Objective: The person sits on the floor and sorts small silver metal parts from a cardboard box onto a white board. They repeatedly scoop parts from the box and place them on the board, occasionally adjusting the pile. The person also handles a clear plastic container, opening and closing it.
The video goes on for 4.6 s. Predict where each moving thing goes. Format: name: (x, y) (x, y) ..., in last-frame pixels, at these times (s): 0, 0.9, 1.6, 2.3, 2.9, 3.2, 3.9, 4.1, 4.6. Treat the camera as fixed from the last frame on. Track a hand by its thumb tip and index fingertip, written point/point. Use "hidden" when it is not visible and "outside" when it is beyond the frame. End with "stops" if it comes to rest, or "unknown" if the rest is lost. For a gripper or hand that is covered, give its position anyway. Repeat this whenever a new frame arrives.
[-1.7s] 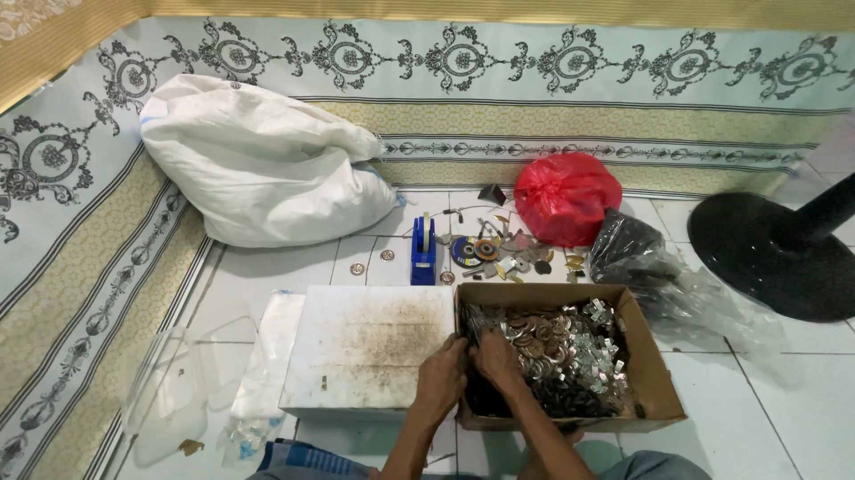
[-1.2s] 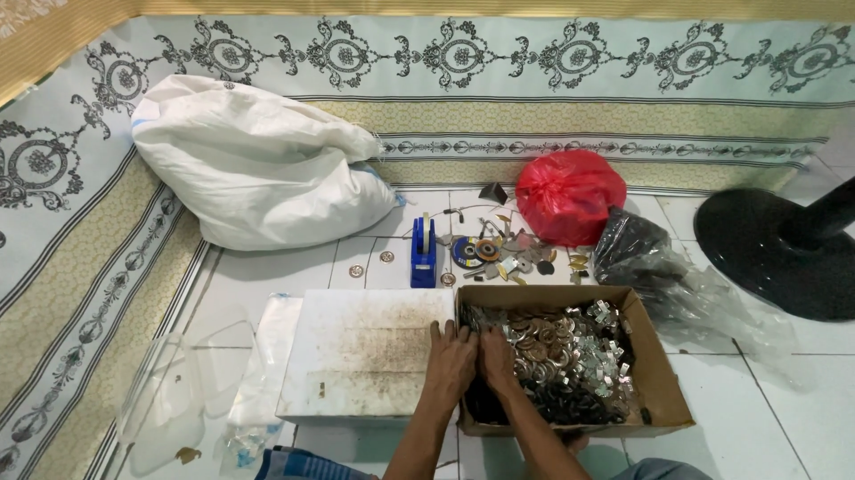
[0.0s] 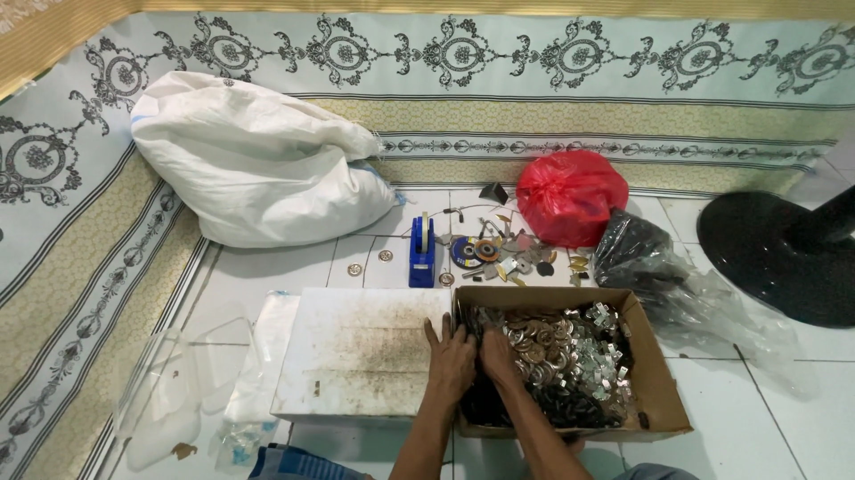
left hand: (463, 357)/(470, 342) (465, 354)/(473, 335) (467, 355)/(472, 344) (477, 338)/(470, 327) (481, 319)/(473, 312) (489, 317)/(481, 309) (489, 310)/(483, 303) (491, 311)/(483, 307) (481, 307)/(475, 313)
right hand: (487, 339)/(484, 335) (477, 336)/(487, 341) (487, 337)/(484, 339) (490, 340)/(501, 333) (490, 340)/(495, 328) (495, 338)/(499, 329) (486, 331)/(489, 321) (484, 331)/(493, 316) (496, 322)/(499, 317)

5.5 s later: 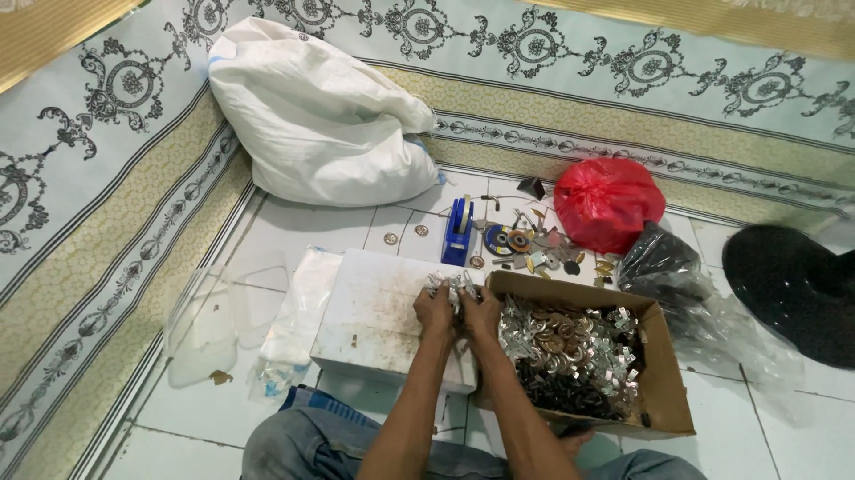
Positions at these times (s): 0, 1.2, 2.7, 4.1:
bunch of flat silver metal parts: (453, 288) (435, 301) stops
left hand: (450, 282)/(447, 296) (424, 293)/(410, 281) (453, 346)/(431, 311) (453, 343)/(432, 311)
right hand: (455, 289)/(466, 286) (448, 308)/(457, 285) (471, 325)/(472, 300) (479, 344)/(477, 336)

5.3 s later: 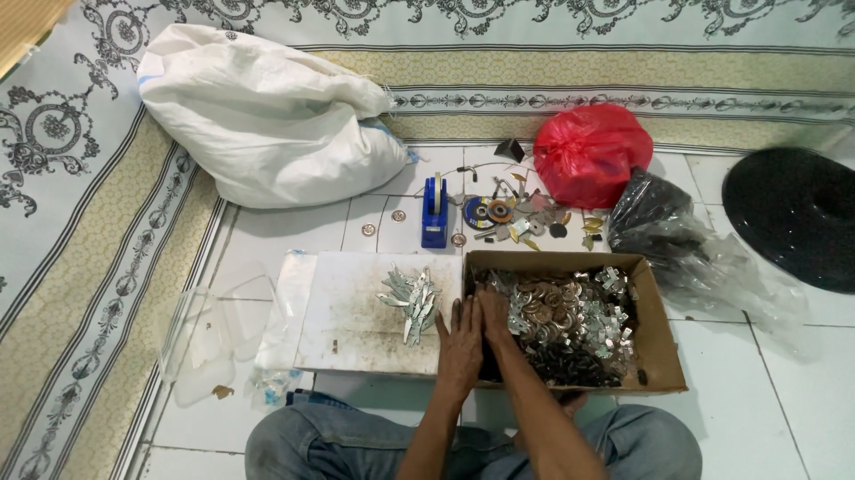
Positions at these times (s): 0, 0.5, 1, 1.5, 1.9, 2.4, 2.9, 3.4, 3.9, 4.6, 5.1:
left hand: (473, 335)/(479, 298) (481, 321)/(488, 304) (494, 288)/(486, 302) (483, 310)/(482, 296) (481, 304)/(477, 300) (484, 305)/(475, 301) (480, 306)/(481, 305) (485, 291)/(486, 293) (505, 286)/(487, 284) (504, 287)/(491, 276) (503, 285)/(494, 282)
right hand: (475, 297)/(479, 289) (499, 299)/(505, 294) (490, 304)/(492, 292) (501, 323)/(507, 314) (499, 300)/(512, 283) (502, 293)/(510, 284) (497, 292)/(502, 306) (505, 293)/(512, 287) (506, 298)/(507, 289) (515, 292)/(516, 282) (513, 299)/(518, 286)

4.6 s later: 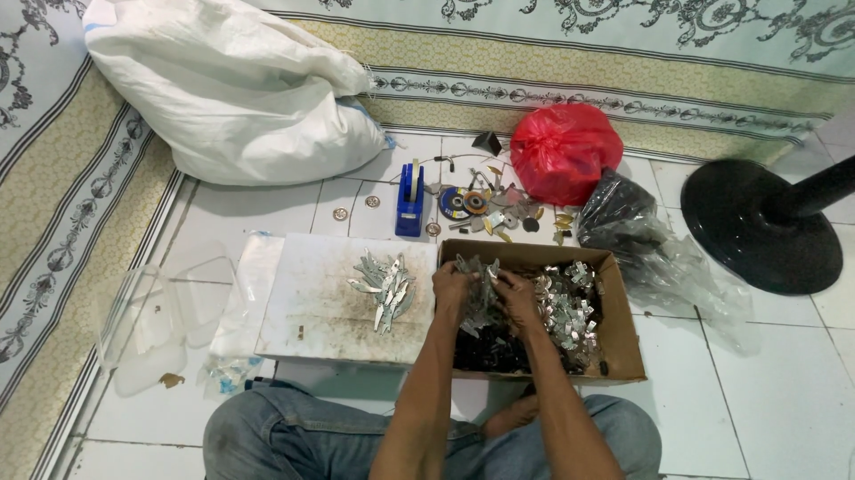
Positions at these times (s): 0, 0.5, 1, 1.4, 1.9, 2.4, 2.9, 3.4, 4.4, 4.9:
bunch of flat silver metal parts: (478, 287) (475, 285) (480, 285) (481, 284) (484, 283) (483, 281) (486, 277) (488, 268) (386, 278) (395, 274)
left hand: (479, 276)/(466, 265) (478, 273)/(469, 270) (482, 274)/(470, 274) (478, 274)/(473, 265) (479, 267)/(470, 264) (477, 275)/(472, 265) (478, 274)/(470, 264) (478, 265)/(473, 254) (367, 276)/(360, 271) (381, 289)/(368, 271)
right hand: (490, 280)/(491, 271) (487, 287)/(492, 276) (497, 270)/(496, 270) (488, 279)/(495, 274) (498, 279)/(496, 278) (495, 277)/(497, 273) (496, 282)/(504, 272) (489, 270)/(497, 259) (393, 275)/(399, 259) (421, 288)/(417, 274)

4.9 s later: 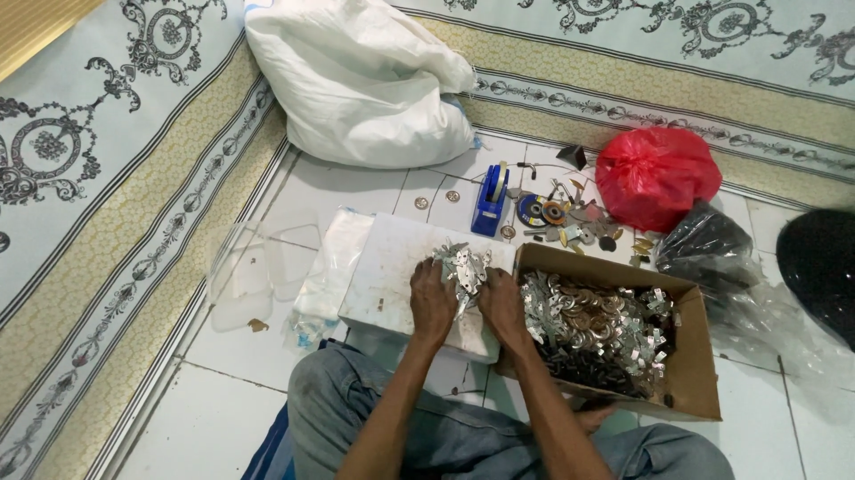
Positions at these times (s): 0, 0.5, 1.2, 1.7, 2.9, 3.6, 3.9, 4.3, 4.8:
bunch of flat silver metal parts: hidden hidden (538, 294) (537, 289) (541, 288) (547, 288) (555, 288) (560, 286) (566, 285)
left hand: (451, 283)/(442, 263) (452, 301)/(446, 280) (530, 301)/(525, 304) (538, 295)/(526, 298) (541, 281)/(526, 287) (537, 288)/(525, 284) (536, 288)/(532, 295) (551, 284)/(546, 281) (554, 286)/(552, 292)
right hand: (486, 289)/(484, 275) (473, 294)/(469, 278) (555, 313)/(550, 320) (530, 308)/(537, 303) (542, 295)/(542, 299) (551, 289)/(553, 287) (564, 289)/(574, 283) (563, 288)/(567, 287) (566, 278)/(572, 273)

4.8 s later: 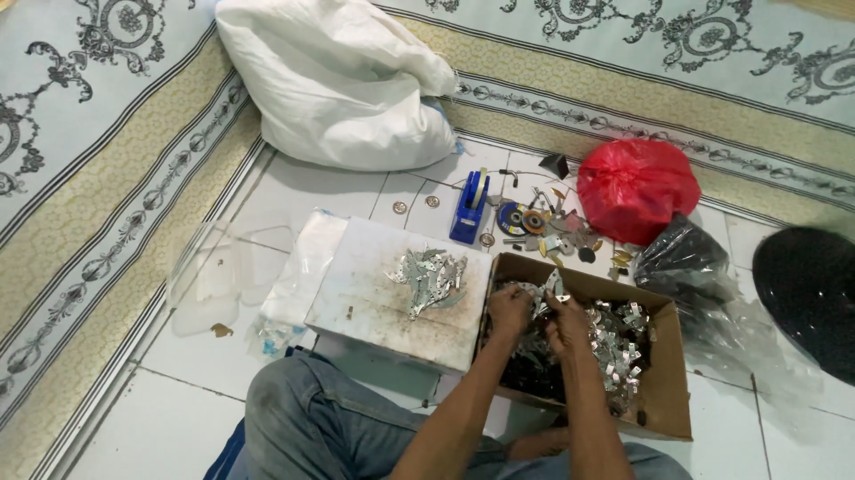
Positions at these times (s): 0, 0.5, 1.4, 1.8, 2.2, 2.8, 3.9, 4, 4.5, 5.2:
bunch of flat silver metal parts: (544, 292) (453, 270) (432, 276) hidden hidden hidden hidden hidden hidden hidden
left hand: (532, 292)/(530, 298) (444, 269)/(444, 273) (399, 273)/(398, 259) (450, 278)/(452, 265) (493, 317)/(498, 309) (505, 321)/(504, 327) (499, 317)/(508, 325) (498, 318)/(505, 324) (508, 305)/(500, 310) (510, 314)/(502, 300)
right hand: (543, 285)/(549, 280) (451, 261)/(458, 256) (488, 267)/(488, 254) (530, 354)/(540, 342) (517, 324)/(518, 319) (515, 329)/(520, 339) (510, 321)/(513, 318) (512, 316)/(512, 315) (506, 329)/(507, 311) (520, 306)/(530, 300)

